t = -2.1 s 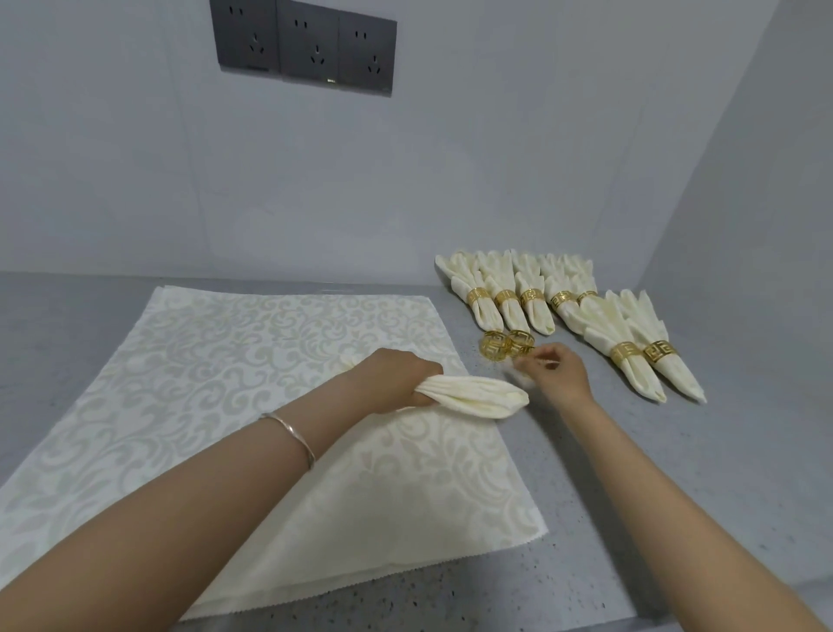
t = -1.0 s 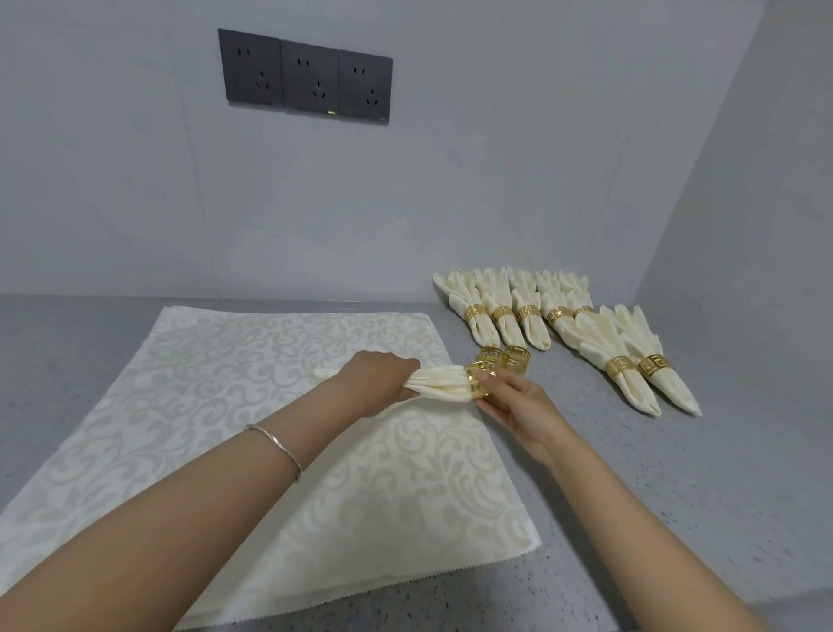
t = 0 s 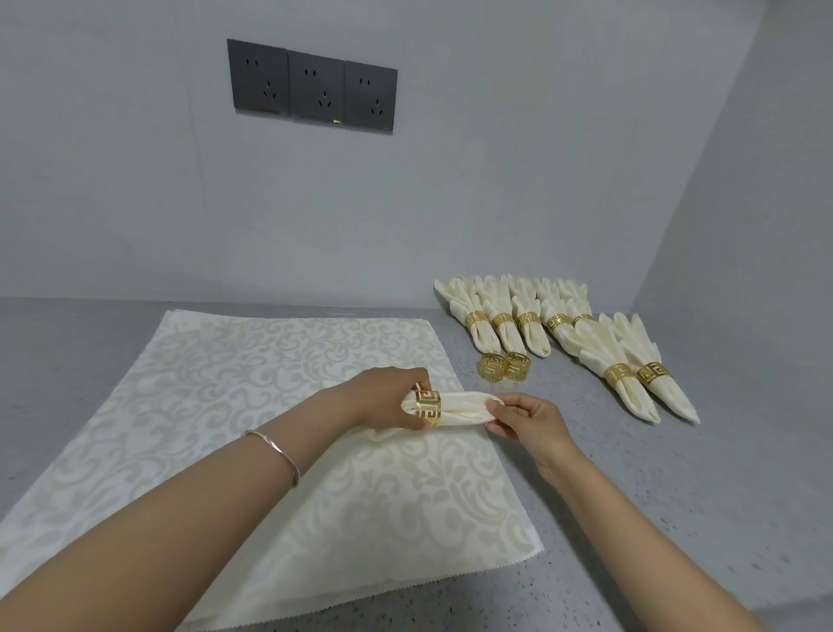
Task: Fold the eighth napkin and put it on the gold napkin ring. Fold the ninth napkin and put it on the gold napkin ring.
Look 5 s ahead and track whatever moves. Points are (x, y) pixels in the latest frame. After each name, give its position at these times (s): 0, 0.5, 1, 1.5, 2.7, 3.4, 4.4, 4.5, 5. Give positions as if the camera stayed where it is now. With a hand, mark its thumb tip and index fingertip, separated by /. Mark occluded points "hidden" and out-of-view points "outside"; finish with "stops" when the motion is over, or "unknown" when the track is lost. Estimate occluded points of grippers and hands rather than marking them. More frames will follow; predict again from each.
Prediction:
cream cloth napkin: (416, 408) (402, 419) (428, 411) (577, 371) stops
gold napkin ring: (427, 407) (421, 425) (441, 414) (588, 386) (580, 374) stops
cream cloth napkin: (289, 414) (289, 414) (289, 414) (289, 414) (289, 414) (303, 416) (326, 438) stops
left hand: (428, 423)/(427, 394) (376, 431)/(391, 396) (404, 400)/(409, 400) (512, 377)/(492, 307) (329, 581)/(340, 484) (207, 512)/(203, 541) (220, 370)/(218, 368) (219, 366)/(218, 368) (223, 367)/(225, 342)
right hand: (489, 405)/(485, 402) (414, 451)/(415, 412) (428, 432)/(431, 400) (579, 384)/(600, 387) (383, 581)/(372, 521) (414, 503)/(415, 533) (408, 376)/(417, 387) (406, 372)/(409, 377) (403, 370)/(410, 360)

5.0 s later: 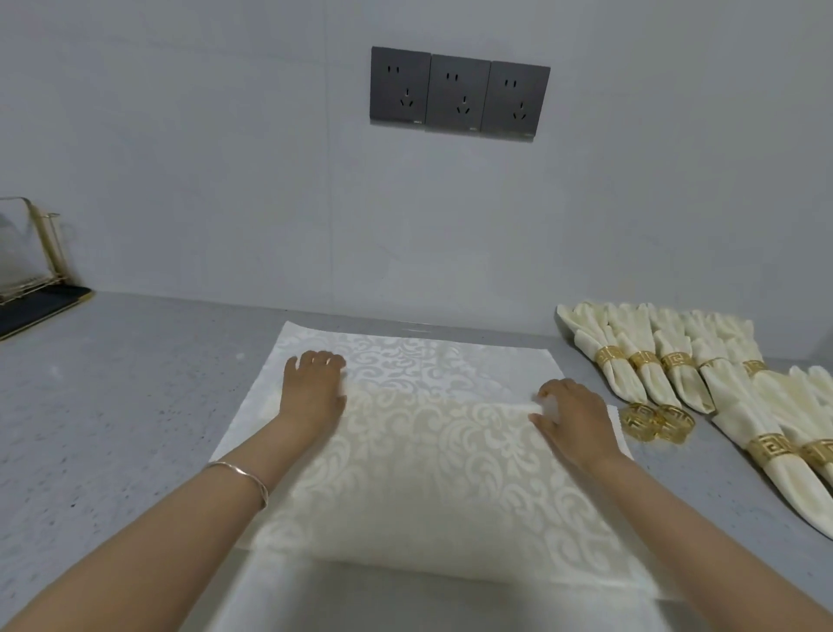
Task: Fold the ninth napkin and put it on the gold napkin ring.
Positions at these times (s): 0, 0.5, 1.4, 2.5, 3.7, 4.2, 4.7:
cream cloth napkin: (440, 476) (439, 470) (441, 476) (440, 480) (453, 495) stops
left hand: (341, 389)/(343, 362) (404, 492)/(395, 445) (298, 470)/(264, 430) (292, 461)/(242, 422) (313, 519)/(308, 464) (359, 473)/(347, 430) (360, 472)/(346, 427)
right hand: (532, 413)/(540, 402) (436, 480)/(430, 444) (595, 510)/(614, 471) (294, 396)/(299, 394) (405, 555)/(402, 555) (394, 472)/(379, 448) (427, 437)/(420, 406)

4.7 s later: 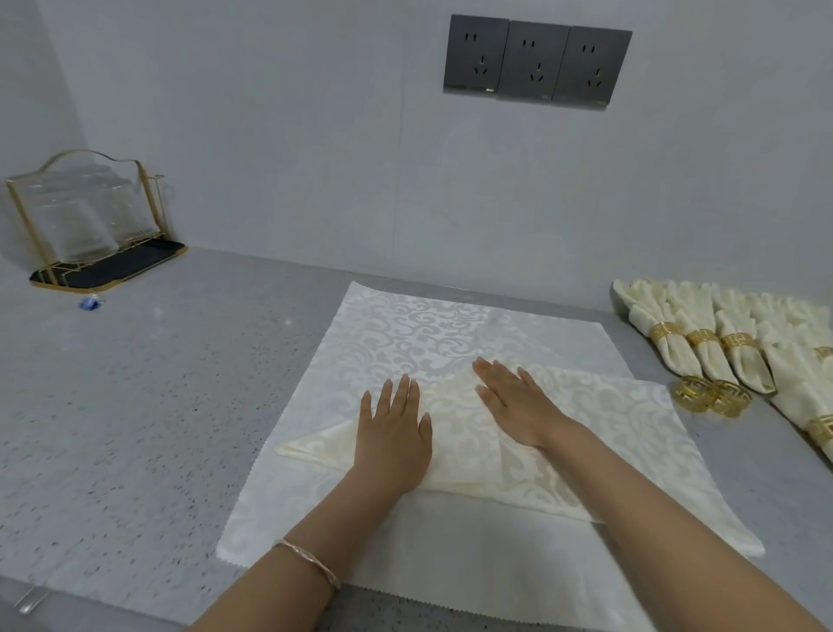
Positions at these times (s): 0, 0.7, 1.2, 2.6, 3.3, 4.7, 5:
cream cloth napkin: (505, 437) (512, 437) (517, 434) (506, 434) (507, 439) (479, 416) (488, 418)
left hand: (423, 408)/(411, 371) (513, 438)/(473, 386) (502, 432)/(484, 386) (509, 442)/(500, 397) (525, 476)/(509, 423) (530, 470)/(511, 407) (520, 466)/(515, 418)
right hand: (482, 387)/(476, 361) (578, 391)/(595, 372) (640, 376)/(651, 373) (546, 425)/(540, 395) (627, 533)/(600, 474) (503, 379)/(516, 366) (550, 374)/(540, 355)

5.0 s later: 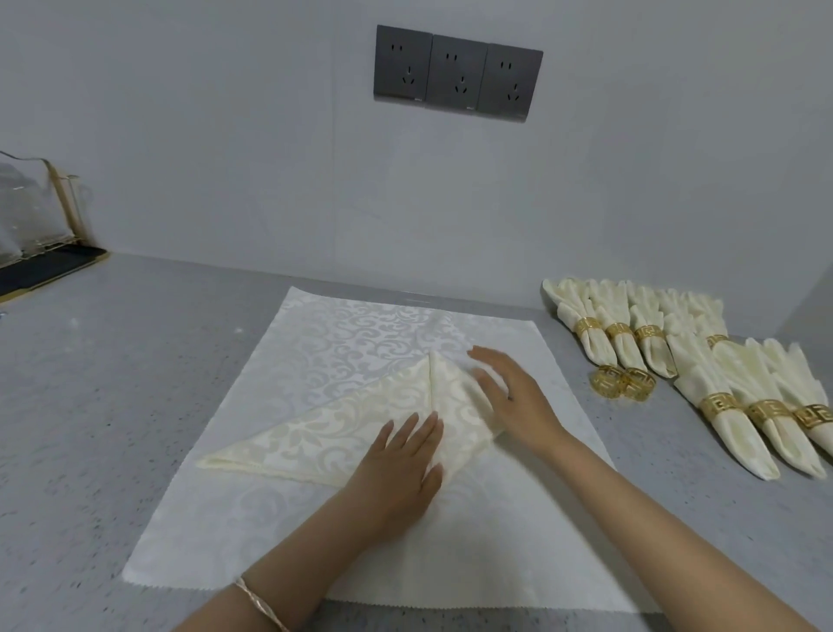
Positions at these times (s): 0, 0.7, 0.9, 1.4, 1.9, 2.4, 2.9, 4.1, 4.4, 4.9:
cream cloth napkin: (416, 414) (415, 423) (415, 423) (405, 424) (413, 457) (425, 438) (444, 423) (448, 431) stops
left hand: (445, 458)/(443, 412) (442, 458)/(440, 414) (402, 416)/(406, 378) (379, 424)/(373, 390) (340, 441)/(379, 430) (349, 451)/(371, 453) (398, 399)/(388, 406) (441, 442)/(409, 392) (429, 439)/(413, 395) (447, 448)/(433, 398)
right hand: (474, 369)/(467, 352) (496, 438)/(486, 409) (454, 461)/(439, 430) (403, 502)/(394, 463) (479, 497)/(462, 482) (456, 489)/(467, 498) (486, 408)/(484, 393) (487, 395)/(493, 377) (461, 401)/(447, 380) (462, 400)/(460, 373)

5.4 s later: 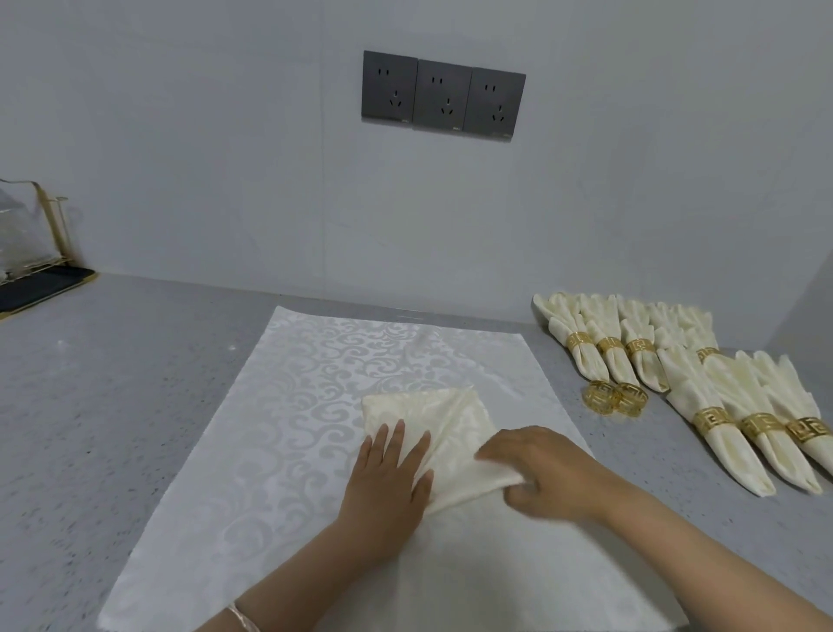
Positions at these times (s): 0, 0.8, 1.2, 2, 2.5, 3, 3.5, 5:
cream cloth napkin: (439, 450) (427, 437) (427, 441) (483, 475) (493, 479) (484, 474) (487, 458) (503, 423)
left hand: (428, 472)/(431, 419) (420, 461)/(433, 426) (406, 399)/(403, 385) (469, 449)/(478, 412) (468, 451)/(476, 413) (457, 550)/(472, 467) (463, 454)/(443, 456) (477, 410)/(477, 356)
right hand: (500, 488)/(472, 454) (461, 428)/(477, 435) (458, 430)/(480, 431) (483, 424)/(490, 412) (561, 515)/(541, 492) (530, 537)/(526, 503) (526, 492)/(547, 509) (513, 422)/(523, 440)

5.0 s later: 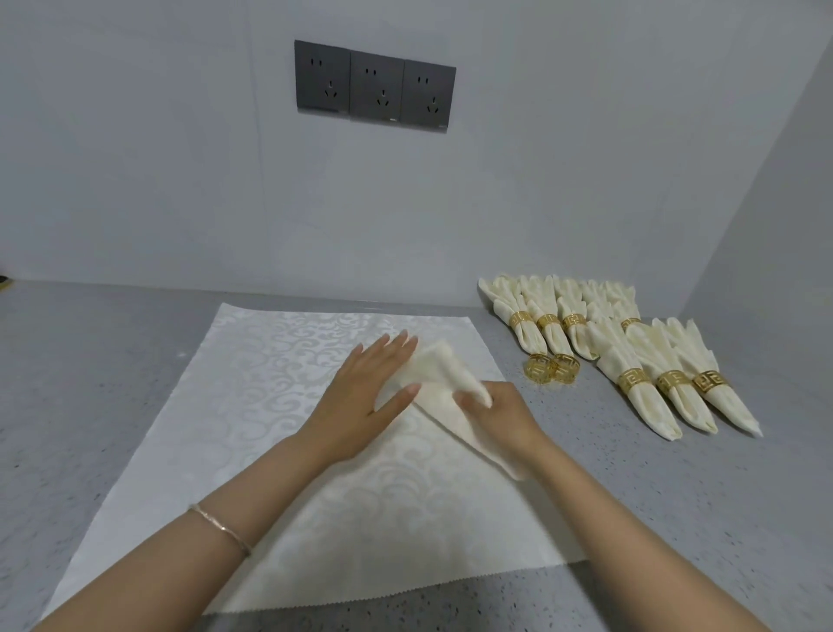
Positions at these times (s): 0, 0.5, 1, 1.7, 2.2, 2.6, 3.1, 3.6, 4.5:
cream cloth napkin: (449, 397) (438, 454) (433, 456) (440, 436) (443, 450) (472, 426) (479, 380) (463, 371) (445, 398)
gold napkin ring: (565, 369) (565, 369) (565, 369) (565, 369) (565, 369) (565, 369) (565, 366) (574, 360) (461, 392)
left hand: (420, 384)/(419, 335) (425, 487)/(436, 417) (432, 494)/(442, 429) (418, 416)/(376, 407) (452, 473)/(461, 418) (476, 423)/(472, 419) (486, 375)/(479, 366) (478, 370)/(468, 360) (474, 419)/(472, 373)
right hand: (459, 396)/(468, 410) (428, 446)/(433, 455) (454, 492)/(446, 470) (465, 447)/(472, 443) (457, 443)/(480, 435) (491, 416)/(504, 438) (560, 380)/(574, 344) (569, 353)/(576, 352) (493, 386)/(492, 381)

